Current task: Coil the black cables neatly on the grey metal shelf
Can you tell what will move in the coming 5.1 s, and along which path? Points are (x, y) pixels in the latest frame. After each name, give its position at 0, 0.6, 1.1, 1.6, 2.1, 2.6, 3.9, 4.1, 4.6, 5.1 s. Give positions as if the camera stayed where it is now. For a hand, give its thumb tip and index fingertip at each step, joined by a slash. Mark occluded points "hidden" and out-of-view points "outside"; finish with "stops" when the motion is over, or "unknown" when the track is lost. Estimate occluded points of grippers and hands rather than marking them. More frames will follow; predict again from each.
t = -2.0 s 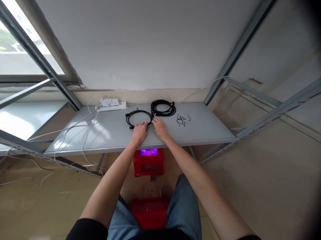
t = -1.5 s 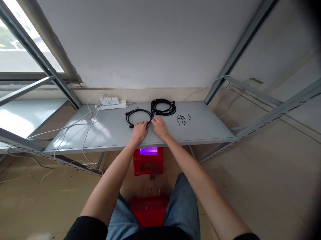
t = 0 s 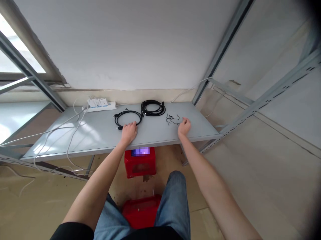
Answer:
small coiled black cable: (128, 119) (132, 124) (117, 131) (118, 129) (126, 121) stops
black twist tie: (127, 109) (135, 113) hidden hidden hidden hidden (135, 124) stops
left hand: (136, 126)/(136, 126) (140, 132)/(134, 136) (102, 139)/(112, 131) (123, 141)/(130, 132) (129, 131)/(135, 125) (133, 128)/(134, 124) stops
right hand: (186, 119)/(181, 118) (181, 119)/(182, 117) (182, 121)/(184, 117) (160, 126)/(155, 120) (137, 124)/(135, 123) (136, 122)/(136, 122) (139, 124)/(137, 124) stops

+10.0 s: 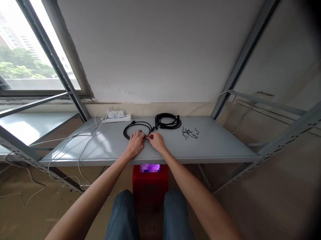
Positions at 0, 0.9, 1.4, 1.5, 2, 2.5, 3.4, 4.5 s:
right hand: (147, 137)/(147, 138) (149, 133)/(146, 134) (148, 132)/(146, 133) (148, 133)/(146, 133) (148, 134)/(144, 136) (149, 134)/(144, 135) (147, 133)/(145, 132) (146, 131)/(149, 137)

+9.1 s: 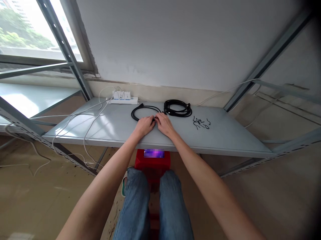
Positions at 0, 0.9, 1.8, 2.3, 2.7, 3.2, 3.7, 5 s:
right hand: (157, 119)/(154, 121) (157, 118)/(156, 120) (156, 120)/(153, 121) (158, 120)/(152, 121) (158, 119)/(154, 120) (159, 119)/(155, 121) (160, 119)/(156, 120) (163, 118)/(158, 117)

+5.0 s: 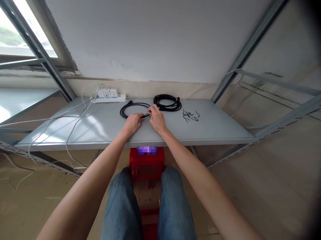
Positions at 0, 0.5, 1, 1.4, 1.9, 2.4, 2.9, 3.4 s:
small coiled black cable: (135, 111) (136, 111) (136, 110) (135, 111) (135, 110) (134, 110) (135, 107) (130, 88)
black twist tie: (147, 113) (148, 113) (148, 113) (147, 113) (158, 109) (200, 109) (203, 112) hidden
left hand: (143, 118)/(144, 120) (143, 118)/(144, 117) (142, 118)/(143, 117) (141, 118)/(143, 116) (141, 119)/(141, 114) (144, 117)/(142, 118) (141, 112)/(138, 112) (129, 92)/(128, 96)
right hand: (153, 114)/(147, 114) (152, 115)/(147, 115) (152, 114)/(147, 114) (151, 114)/(147, 115) (159, 109)/(157, 110) (202, 107)/(203, 111) (207, 112)/(203, 110) (209, 113)/(209, 110)

